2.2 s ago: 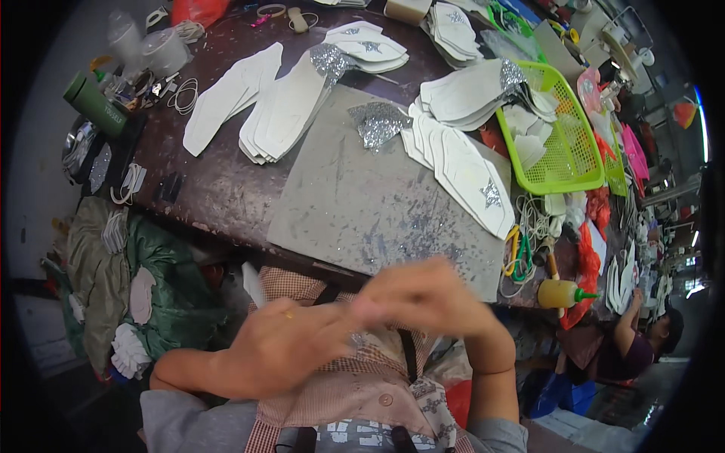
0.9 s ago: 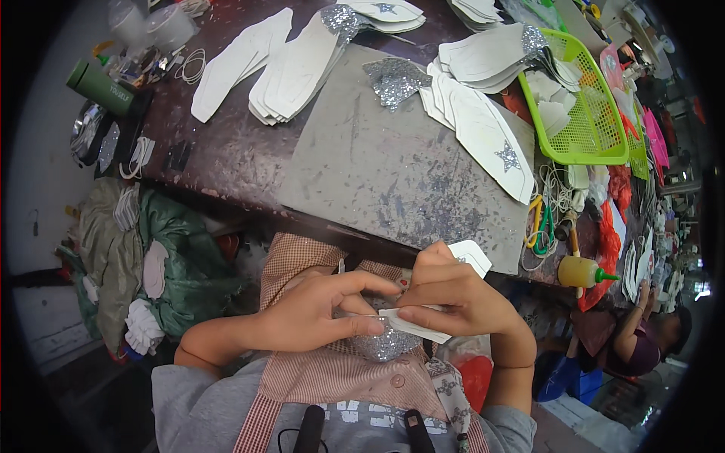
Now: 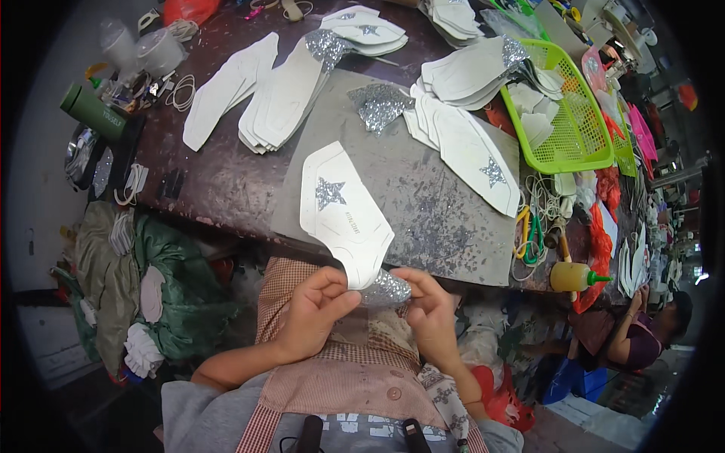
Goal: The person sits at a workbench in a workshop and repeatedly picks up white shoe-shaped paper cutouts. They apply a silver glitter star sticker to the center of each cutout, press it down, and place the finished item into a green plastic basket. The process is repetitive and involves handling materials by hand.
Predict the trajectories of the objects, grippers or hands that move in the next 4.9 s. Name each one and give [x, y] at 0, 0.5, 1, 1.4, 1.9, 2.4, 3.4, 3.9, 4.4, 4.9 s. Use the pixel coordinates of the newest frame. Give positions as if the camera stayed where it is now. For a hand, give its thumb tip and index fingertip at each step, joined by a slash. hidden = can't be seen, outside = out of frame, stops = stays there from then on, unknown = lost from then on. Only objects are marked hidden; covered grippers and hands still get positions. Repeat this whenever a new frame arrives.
white shoe cutout with glitter star: [343, 213] [338, 236] [342, 243] [335, 255] [337, 256] outside [373, 11] [373, 11] [370, 27] [368, 33]
silver glitter heel piece: [385, 290] [387, 314] [385, 312] [377, 320] [369, 324] [324, 54] [327, 48] stops
plain white shoe cutout: hidden hidden hidden hidden hidden [280, 130] [284, 97] [284, 97] [268, 94] [280, 95]
silver glitter heel piece: [381, 105] [381, 105] [381, 105] [381, 105] [381, 105] [381, 105] [380, 223] [437, 195] [442, 203] [449, 202]
left hand: [355, 294]/[354, 288] [351, 317]/[346, 285] [355, 324]/[354, 298] [362, 319]/[359, 295] [358, 322]/[354, 288] [330, 20]/[327, 9] [378, 213]/[378, 204] [413, 162]/[395, 111] [354, 66]/[360, 45] [241, 82]/[224, 70]
right hand: [399, 305]/[398, 270] [377, 323]/[380, 312] [373, 317]/[377, 309] [363, 329]/[369, 322] [375, 313]/[380, 314] [462, 212]/[465, 201] [411, 240]/[404, 256] [455, 204]/[453, 209] [463, 210]/[462, 218] [469, 211]/[470, 204]

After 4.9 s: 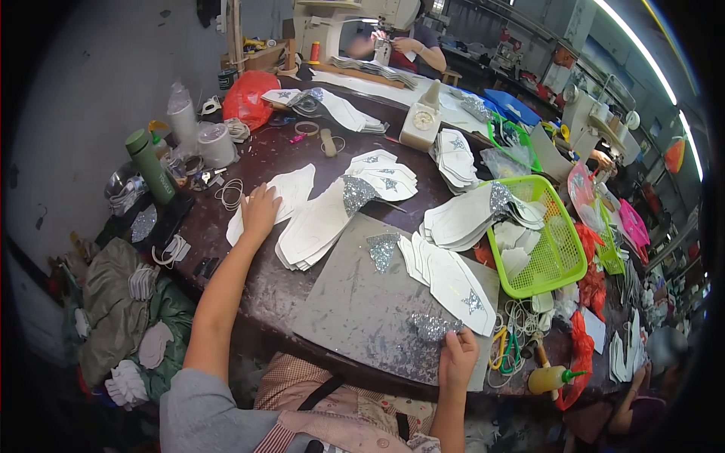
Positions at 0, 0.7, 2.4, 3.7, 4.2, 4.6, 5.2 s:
silver glitter heel piece: [434, 326] [437, 338] hidden [353, 397] [353, 403] [353, 413] [360, 410]
plain white shoe cutout: [272, 204] [259, 214] [342, 332] [374, 350] stops
left hand: [280, 201]/[267, 186] [262, 186]/[263, 180] [377, 389]/[387, 378] [358, 400]/[361, 396] [353, 395]/[342, 402] [354, 398]/[352, 403] [355, 399]/[358, 398]
right hand: [450, 333]/[451, 328] [464, 336]/[457, 334] [396, 394]/[395, 380] [368, 403]/[365, 391] [363, 405]/[360, 394] [362, 399]/[365, 384] [364, 386]/[373, 369]

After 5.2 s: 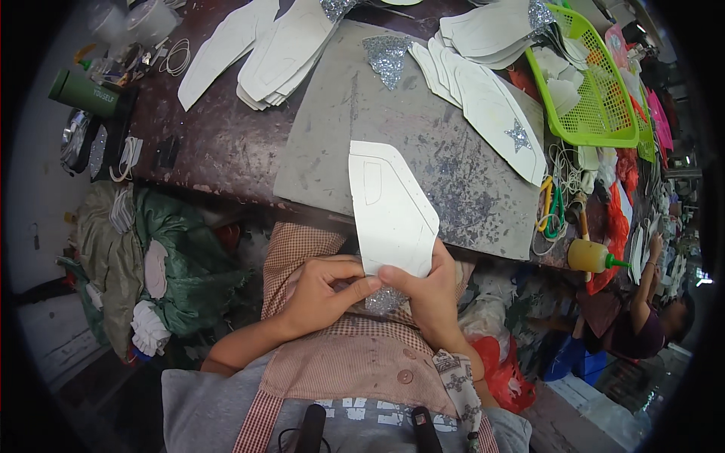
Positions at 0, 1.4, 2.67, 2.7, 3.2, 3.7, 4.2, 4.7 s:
silver glitter heel piece: [384, 298] [409, 356] [403, 318] [402, 319] [399, 327] [401, 321] [419, 272] [423, 292]
plain white shoe cutout: [392, 208] [336, 259] hidden hidden hidden hidden hidden hidden
white shoe cutout with glitter star: [503, 122] [516, 136] [473, 258] [471, 259] [470, 265] [447, 302] [389, 189] [398, 210]
left hand: [376, 283]/[378, 278] [362, 391]/[386, 334] [393, 306]/[397, 267] [393, 308]/[398, 272] [392, 315]/[393, 300] [398, 299]/[402, 287] [379, 288]/[380, 258] [390, 303]/[388, 263]
right hand: [386, 264]/[396, 233] [476, 89]/[484, 73] [426, 287]/[430, 278] [425, 290]/[429, 280] [417, 303]/[423, 296] [429, 284]/[430, 271] [408, 290]/[410, 268] [412, 300]/[415, 281]

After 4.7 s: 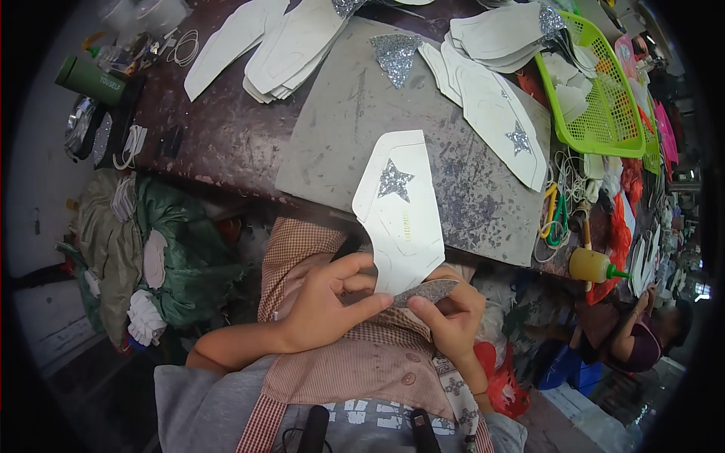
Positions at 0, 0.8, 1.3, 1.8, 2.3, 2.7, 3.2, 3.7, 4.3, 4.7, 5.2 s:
silver glitter heel piece: [421, 293] [392, 304] [361, 284] outside outside stops
plain white shoe cutout: hidden hidden hidden [310, 58] [308, 42] stops
white shoe cutout with glitter star: [400, 210] [368, 217] [322, 197] outside stops
silver glitter heel piece: [395, 57] [395, 57] [395, 57] [395, 57] [401, 67] [404, 75] [394, 75] [389, 146] [423, 188] [453, 168] [462, 187]
left hand: [388, 303]/[388, 262] [389, 291]/[377, 252] [328, 297]/[302, 198] outside [411, 63]/[417, 48] [422, 59]/[418, 54] [411, 49]/[413, 17] [386, 139]/[381, 115] [401, 203]/[400, 189] [260, 22]/[245, 12] [211, 31]/[216, 26]
right hand: [411, 301]/[414, 282] [403, 292]/[408, 283] [434, 243]/[429, 228] [471, 188]/[471, 179] [430, 74]/[434, 54] [438, 66]/[443, 57] [476, 48]/[483, 32] [402, 184]/[407, 177] [444, 190]/[437, 180] [471, 169]/[470, 166] [483, 179]/[486, 150]

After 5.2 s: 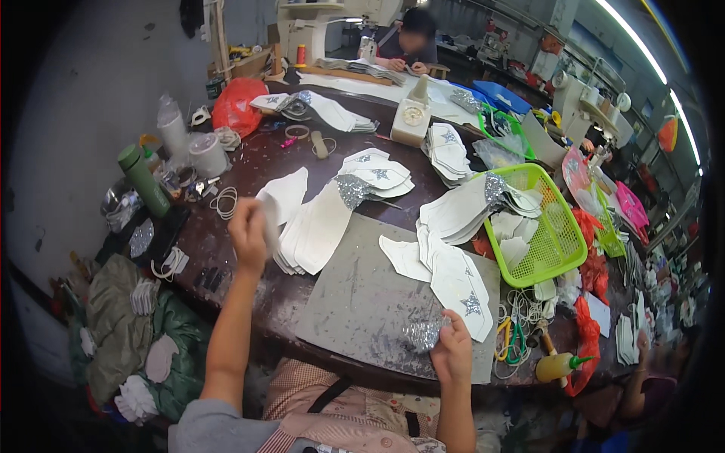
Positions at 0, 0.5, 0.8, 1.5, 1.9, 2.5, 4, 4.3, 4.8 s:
silver glitter heel piece: [423, 335] [411, 390] [401, 397] [397, 404] [388, 396] [356, 401] hidden [358, 415] [371, 399]
plain white shoe cutout: [270, 221] [348, 347] [345, 356] [338, 359] [356, 317] [365, 345] [362, 351] [274, 387] hidden
left hand: [259, 214]/[262, 210] [396, 371]/[399, 367] [396, 377]/[397, 372] [393, 385]/[395, 378] [378, 383]/[384, 371] [361, 404]/[362, 399] [349, 419]/[328, 361] [356, 436]/[369, 372] [360, 385]/[367, 383]
right hand: [438, 328]/[441, 308] [425, 383]/[425, 364] [412, 391]/[412, 369] [409, 390]/[405, 374] [402, 387]/[398, 379] [379, 407]/[375, 400] [380, 423]/[385, 413] [424, 304]/[422, 297] [457, 284]/[458, 276]

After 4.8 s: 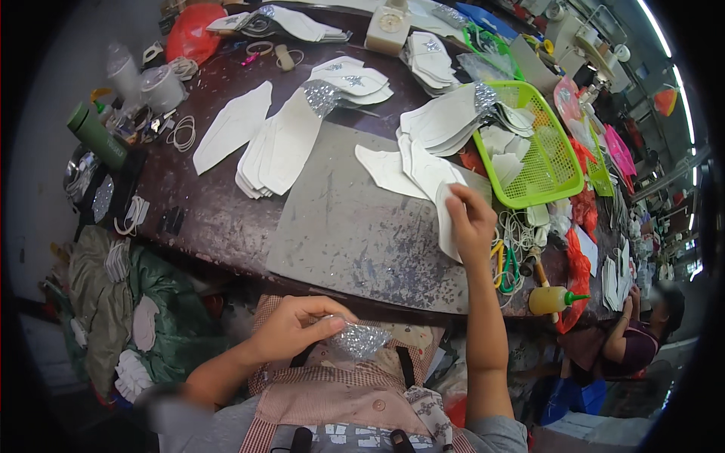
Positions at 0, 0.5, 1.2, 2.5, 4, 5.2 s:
silver glitter heel piece: [359, 340] [365, 363] [366, 367] [369, 342] [318, 98] [329, 96]
plain white shoe cutout: hidden hidden hidden hidden [290, 159] [293, 143]
white shoe cutout with glitter star: [451, 215] [427, 297] [422, 304] [328, 283] [345, 72] [363, 75]
left hand: [344, 325]/[353, 321] [360, 353]/[365, 307] [363, 351]/[359, 342] [341, 346]/[343, 326] [316, 79]/[308, 74] [206, 97]/[210, 108]
right hand: [448, 199]/[449, 190] [376, 337]/[378, 331] [378, 346]/[379, 339] [357, 346]/[356, 335] [423, 239]/[425, 236] [513, 197]/[519, 187]

